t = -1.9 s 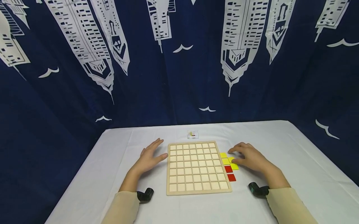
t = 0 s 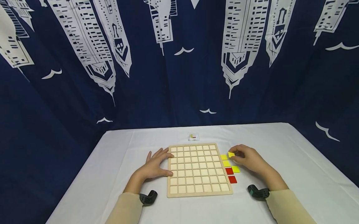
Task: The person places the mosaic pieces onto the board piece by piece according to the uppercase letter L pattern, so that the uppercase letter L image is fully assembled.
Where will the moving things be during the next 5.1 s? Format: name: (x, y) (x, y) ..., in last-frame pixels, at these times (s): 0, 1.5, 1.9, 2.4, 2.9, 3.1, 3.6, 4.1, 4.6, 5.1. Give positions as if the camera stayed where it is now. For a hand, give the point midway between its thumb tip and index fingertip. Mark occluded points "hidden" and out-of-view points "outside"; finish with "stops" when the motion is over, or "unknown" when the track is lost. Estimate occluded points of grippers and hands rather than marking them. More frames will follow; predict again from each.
yellow square mosaic tile: (231, 154) (206, 152) (200, 151) (193, 153) (191, 153) (190, 153) (188, 152) stops
right hand: (234, 155) (209, 152) (203, 152) (197, 153) (195, 154) (194, 154) stops

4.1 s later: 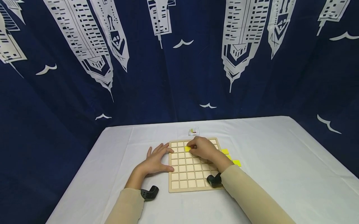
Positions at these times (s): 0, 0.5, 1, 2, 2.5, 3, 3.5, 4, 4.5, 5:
right hand: (193, 148) (192, 150) (192, 150) (196, 147) (215, 142) (227, 146) (227, 150) stops

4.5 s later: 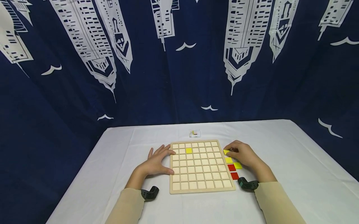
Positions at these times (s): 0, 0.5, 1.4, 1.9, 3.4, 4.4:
yellow square mosaic tile: (227, 152) (225, 152) (216, 148) (208, 148) (194, 156) (190, 155)
right hand: (230, 152) (229, 152) (218, 149) (212, 150) (198, 156) (196, 157)

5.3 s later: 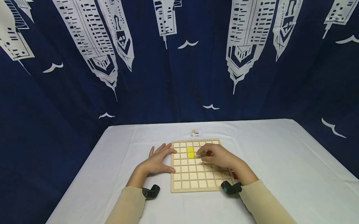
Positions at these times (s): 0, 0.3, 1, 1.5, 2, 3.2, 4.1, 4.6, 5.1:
yellow square mosaic tile: (230, 160) (230, 160) (230, 160) (231, 160) (230, 157) (226, 154) (215, 155) (210, 156) (205, 157)
right hand: (203, 157) (213, 153) (230, 155) (233, 159) (233, 158) (231, 155) (219, 156) (214, 157) (209, 158)

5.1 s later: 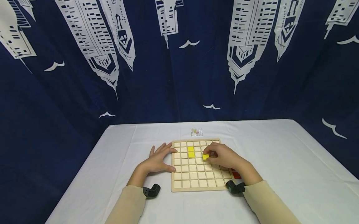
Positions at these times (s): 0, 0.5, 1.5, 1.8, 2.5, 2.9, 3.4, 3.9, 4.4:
yellow square mosaic tile: (205, 157) (201, 159) (195, 161) (193, 160) stops
right hand: (209, 158) (205, 159) (200, 161) (198, 161) (198, 163) (203, 161) (214, 152) (230, 151) (241, 160)

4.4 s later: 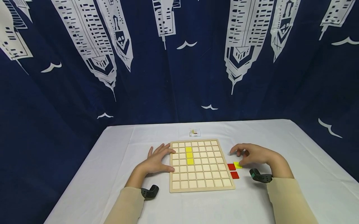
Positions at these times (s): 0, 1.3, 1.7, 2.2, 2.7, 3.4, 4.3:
yellow square mosaic tile: (238, 165) (234, 159) (234, 157) (231, 154) (228, 153) (222, 151) (212, 154)
right hand: (239, 160) (238, 161) (237, 158) (234, 156) (232, 155) (225, 152) (216, 156)

